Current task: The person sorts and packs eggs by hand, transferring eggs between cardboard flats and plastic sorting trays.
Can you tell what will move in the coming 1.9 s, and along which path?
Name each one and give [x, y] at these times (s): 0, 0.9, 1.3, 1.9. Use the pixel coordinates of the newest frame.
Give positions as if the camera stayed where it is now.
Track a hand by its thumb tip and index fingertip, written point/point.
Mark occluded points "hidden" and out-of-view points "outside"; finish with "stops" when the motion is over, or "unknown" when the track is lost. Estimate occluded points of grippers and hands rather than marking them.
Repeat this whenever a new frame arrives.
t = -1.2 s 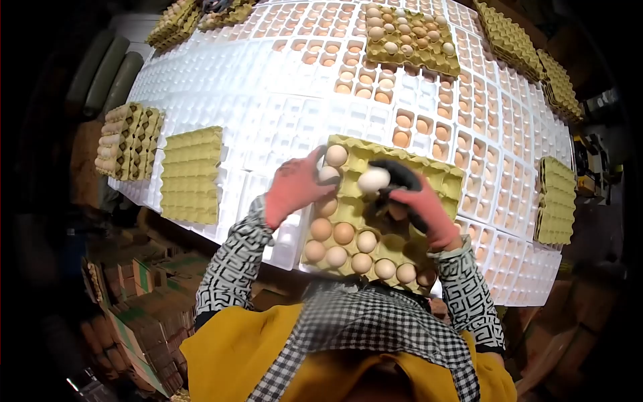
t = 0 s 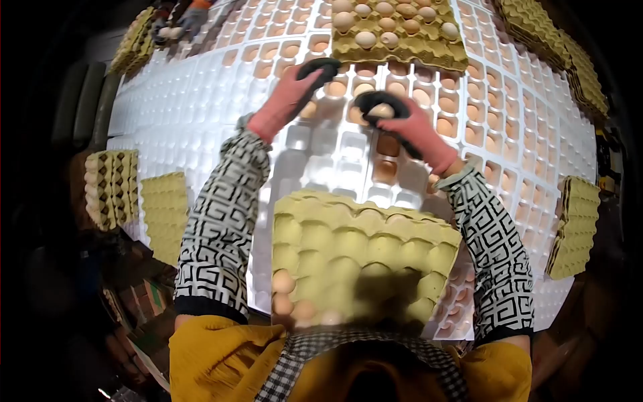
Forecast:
brown egg: [283, 281] [236, 303] [236, 326] [221, 306]
brown egg: [282, 304] [282, 304] [239, 306] [227, 296]
brown egg: [304, 312] [343, 349] [364, 353] hidden
pale egg: [331, 320] [331, 320] [339, 339] [363, 298]
light brown egg: [277, 323] [277, 323] [277, 323] [247, 303]
light brown egg: [321, 341] [321, 341] [321, 341] [336, 321]
left hand: [326, 71]/[335, 66] [250, 320]/[254, 290] [233, 325]/[243, 300] [241, 313]/[232, 283]
right hand: [376, 119]/[367, 98] [334, 365]/[330, 332] [343, 358]/[343, 324] [343, 335]/[338, 302]

